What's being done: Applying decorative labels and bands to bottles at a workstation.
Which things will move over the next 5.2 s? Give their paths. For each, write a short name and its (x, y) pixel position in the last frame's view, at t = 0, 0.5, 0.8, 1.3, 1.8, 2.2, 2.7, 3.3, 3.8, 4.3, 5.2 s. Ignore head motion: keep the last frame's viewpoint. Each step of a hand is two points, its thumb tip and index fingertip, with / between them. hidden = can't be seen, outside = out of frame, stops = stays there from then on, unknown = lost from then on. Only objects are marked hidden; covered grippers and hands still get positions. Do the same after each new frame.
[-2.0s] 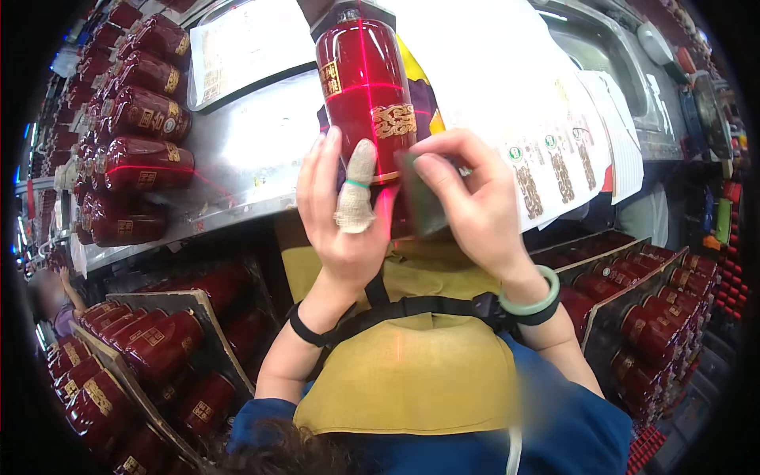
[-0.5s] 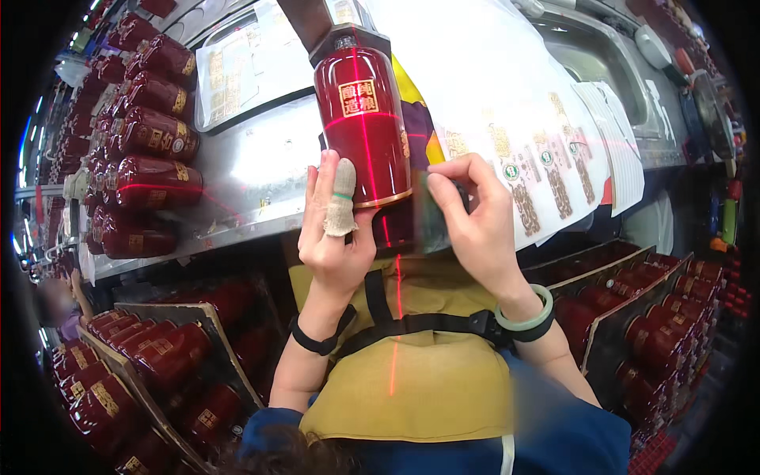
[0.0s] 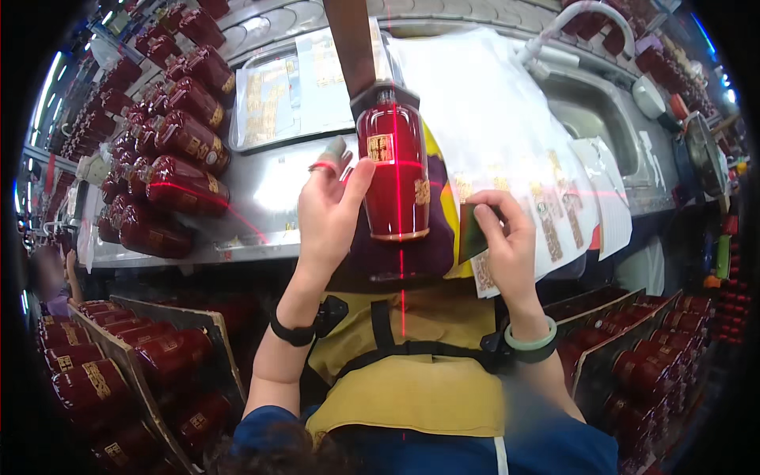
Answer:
red bottle with gold decals: (393, 169) (393, 172) (390, 166) (428, 217) (611, 427) (609, 454) (612, 447) (627, 474) hidden hidden hidden
red bottle with gold decals: hidden hidden hidden hidden hidden hidden hidden hidden hidden (82, 233) (120, 224)
dark flat scraper: (471, 232) (407, 143) (441, 83) (511, 175) hidden hidden hidden (651, 326) (599, 205) (472, 66) (479, 103)
left hand: (367, 163)/(352, 146) (379, 172)/(373, 141) (393, 152)/(385, 136) (437, 269)/(428, 186) (525, 333)/(544, 204) (518, 283)/(538, 219) (507, 256)/(536, 214) (490, 232)/(512, 185) (378, 228)/(366, 183) (115, 195)/(93, 214) (126, 214)/(105, 233)
right hand: (479, 209)/(472, 201) (415, 144)/(408, 128) (451, 79)/(441, 75) (458, 177)/(478, 158) (630, 431)/(627, 430) (630, 464)/(623, 468) (631, 451)/(626, 458) (654, 307)/(659, 313) (568, 75)/(573, 75) (439, 65)/(444, 68) (455, 102)/(460, 108)

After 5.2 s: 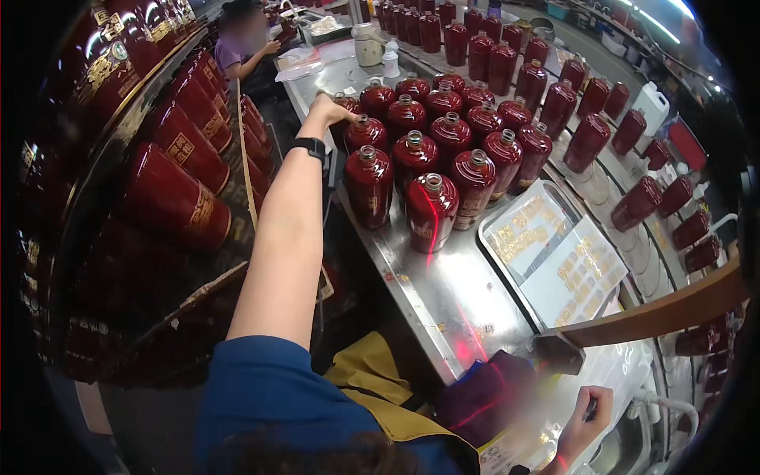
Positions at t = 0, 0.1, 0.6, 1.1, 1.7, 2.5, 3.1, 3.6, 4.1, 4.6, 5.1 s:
red bottle with gold decals: (344, 112) (343, 113) (316, 17) (538, 367) (527, 403) (521, 388) stops
dark flat scraper: (590, 408) (588, 408) (574, 419) hidden hidden hidden hidden (489, 444) (494, 449) stops
thin gold band strip: hidden hidden hidden hidden hidden hidden outside (479, 422) stops
left hand: (358, 117)/(326, 96) (358, 122)/(328, 102) (353, 19)/(295, 21) (548, 299)/(563, 296) (552, 362)/(547, 363) (493, 393)/(517, 350) (479, 412)/(515, 371) (464, 414)/(507, 373) (477, 411)/(502, 370) stops
right hand: (585, 393)/(583, 398) (584, 392)/(581, 398) (565, 402)/(568, 406) (484, 426)/(563, 395) (468, 425)/(545, 405) (592, 461)/(593, 460) outside (482, 428)/(484, 430) stops

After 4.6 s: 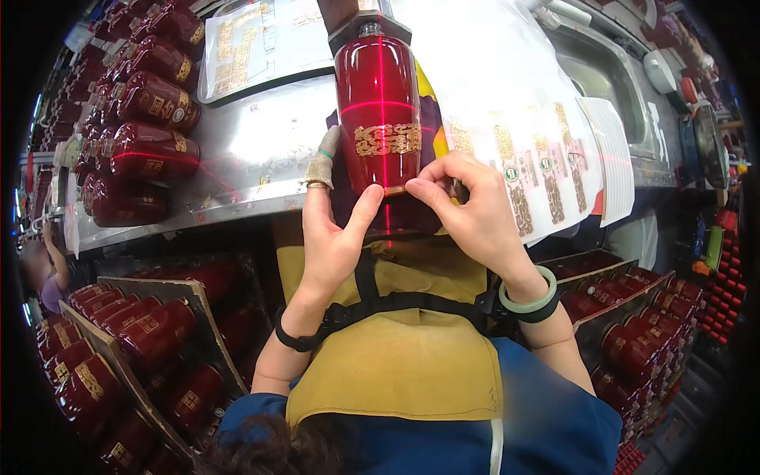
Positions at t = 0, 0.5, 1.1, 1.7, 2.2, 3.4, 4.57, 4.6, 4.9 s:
dark flat scraper: (456, 190) (456, 190) (452, 188) (476, 189) (476, 183) (476, 193) (473, 185) stops
left hand: (377, 187)/(338, 133) (379, 189)/(341, 137) (371, 187)/(372, 181) (362, 189)/(361, 179) (364, 190)/(362, 177) (374, 187)/(352, 164) (366, 187)/(356, 171) (368, 187)/(357, 171) (370, 181)/(360, 168)
right hand: (412, 184)/(427, 186) (410, 186)/(427, 187) (411, 184)/(426, 183) (430, 195)/(438, 194) (433, 185)/(444, 185) (428, 197)/(442, 193) (428, 186)/(441, 183) stops

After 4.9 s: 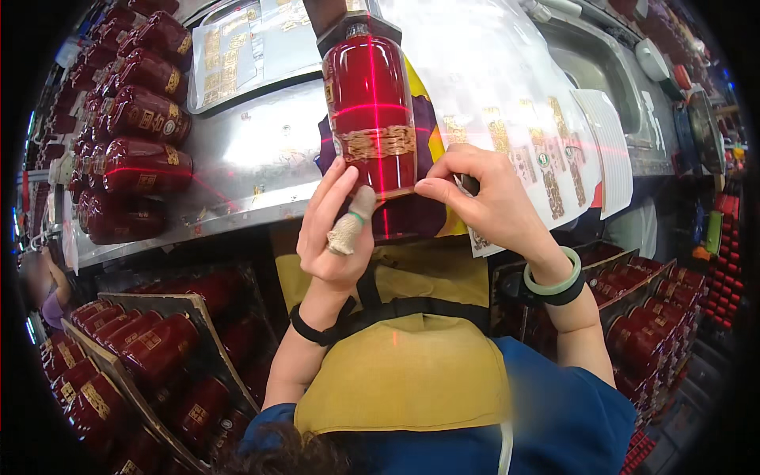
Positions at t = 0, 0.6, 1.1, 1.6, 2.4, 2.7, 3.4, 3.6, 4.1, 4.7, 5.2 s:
dark flat scraper: (468, 184) (468, 182) (470, 182) (467, 182) (462, 183) (460, 183) (444, 177) (446, 177) (430, 194) (411, 214) (421, 209)
thin gold band strip: (397, 194) (401, 191) (401, 190) (393, 193) (392, 193) (397, 192) (385, 195) (386, 194) (373, 196) stops
left hand: (365, 186)/(355, 173) (374, 191)/(362, 176) (367, 191)/(356, 175) (360, 193)/(355, 183) (356, 196)/(356, 180) (380, 191)/(376, 180) (361, 194)/(350, 175) (359, 196)/(348, 176) (379, 199)/(361, 177) (373, 184)/(372, 148) (356, 190)/(354, 151)
right hand: (421, 187)/(434, 184) (426, 187)/(434, 184) (425, 185)/(436, 182) (421, 186)/(435, 182) (415, 185)/(430, 183) (415, 186)/(429, 183) (395, 187)/(418, 179) (398, 187)/(416, 179) (422, 174)/(422, 165) (412, 187)/(417, 184) (423, 177)/(426, 173)

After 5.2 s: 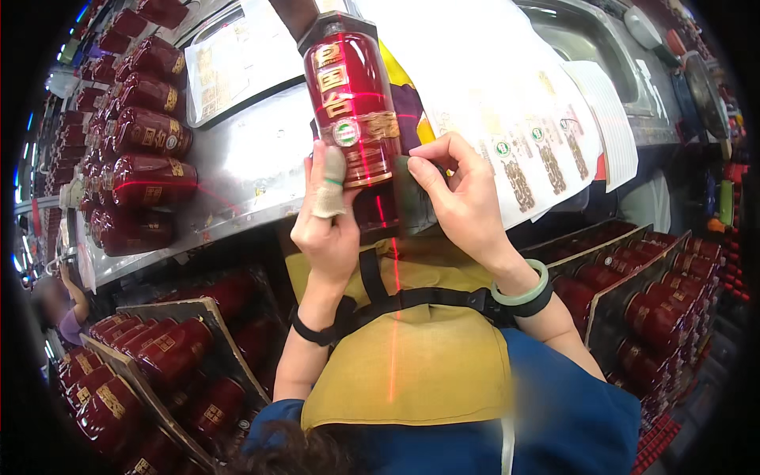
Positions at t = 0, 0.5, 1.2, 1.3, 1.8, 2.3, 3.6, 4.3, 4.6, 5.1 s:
red bottle with gold decals: (353, 107) (350, 109) (356, 108) (358, 108) (361, 128) (575, 92) hidden hidden hidden hidden
red bottle with gold decals: hidden hidden hidden hidden hidden hidden (86, 204) (86, 204) (91, 206) (48, 205)
dark flat scraper: (414, 194) (409, 193) (411, 204) (431, 191) (439, 55) hidden hidden (582, 19) (585, 43) (557, 47)
thin gold band strip: (369, 182) (367, 181) (367, 182) (374, 180) (386, 205) hidden hidden hidden hidden hidden
left hand: (350, 181)/(339, 143) (342, 181)/(331, 145) (344, 185)/(318, 148) (343, 186)/(316, 144) (356, 96)/(369, 92) (496, 158)/(484, 44) (135, 214)/(108, 243) (87, 183)/(73, 189) (79, 198)/(81, 194) unknown
right hand: (413, 161)/(416, 158) (411, 164)/(415, 163) (410, 171)/(416, 167) (428, 151)/(435, 147) (403, 44)/(407, 39) (594, 58)/(586, 61) (670, 37)/(670, 28) (555, 3)/(554, 4) (559, 31)/(552, 23) (531, 37)/(528, 32)

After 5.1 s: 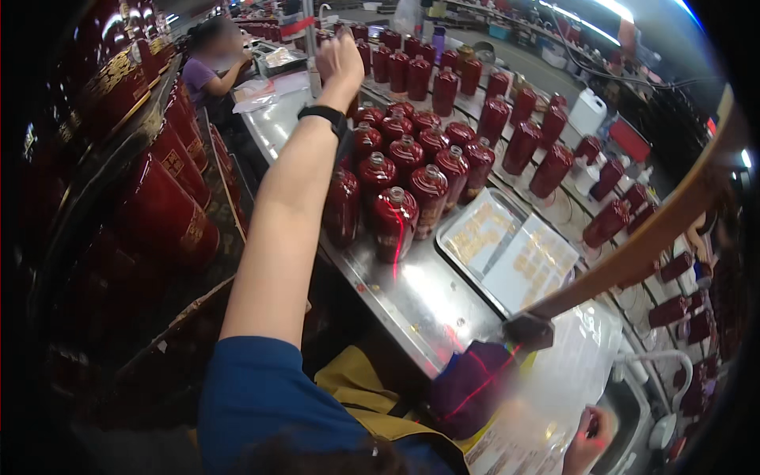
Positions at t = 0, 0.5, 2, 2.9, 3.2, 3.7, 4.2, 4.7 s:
red bottle with gold decals: (348, 85) (555, 331) (508, 370) (504, 368) (506, 368) (505, 368) (514, 376) (505, 370)
dark flat scraper: (591, 426) hidden hidden (503, 440) (488, 428) (490, 430) (481, 418) (487, 428)
thin gold band strip: hidden hidden hidden (481, 415) (471, 405) stops
left hand: (343, 42)/(344, 44) (556, 208)/(563, 217) (460, 388)/(502, 354) (461, 398)/(490, 350) (466, 399)/(482, 357) (466, 396)/(480, 356) (465, 384)/(480, 352) (461, 381)/(475, 353)
right hand: (588, 413)/(590, 410) (525, 380)/(565, 322) (578, 442)/(594, 428) (491, 425)/(492, 425) (476, 412)/(478, 415) stops

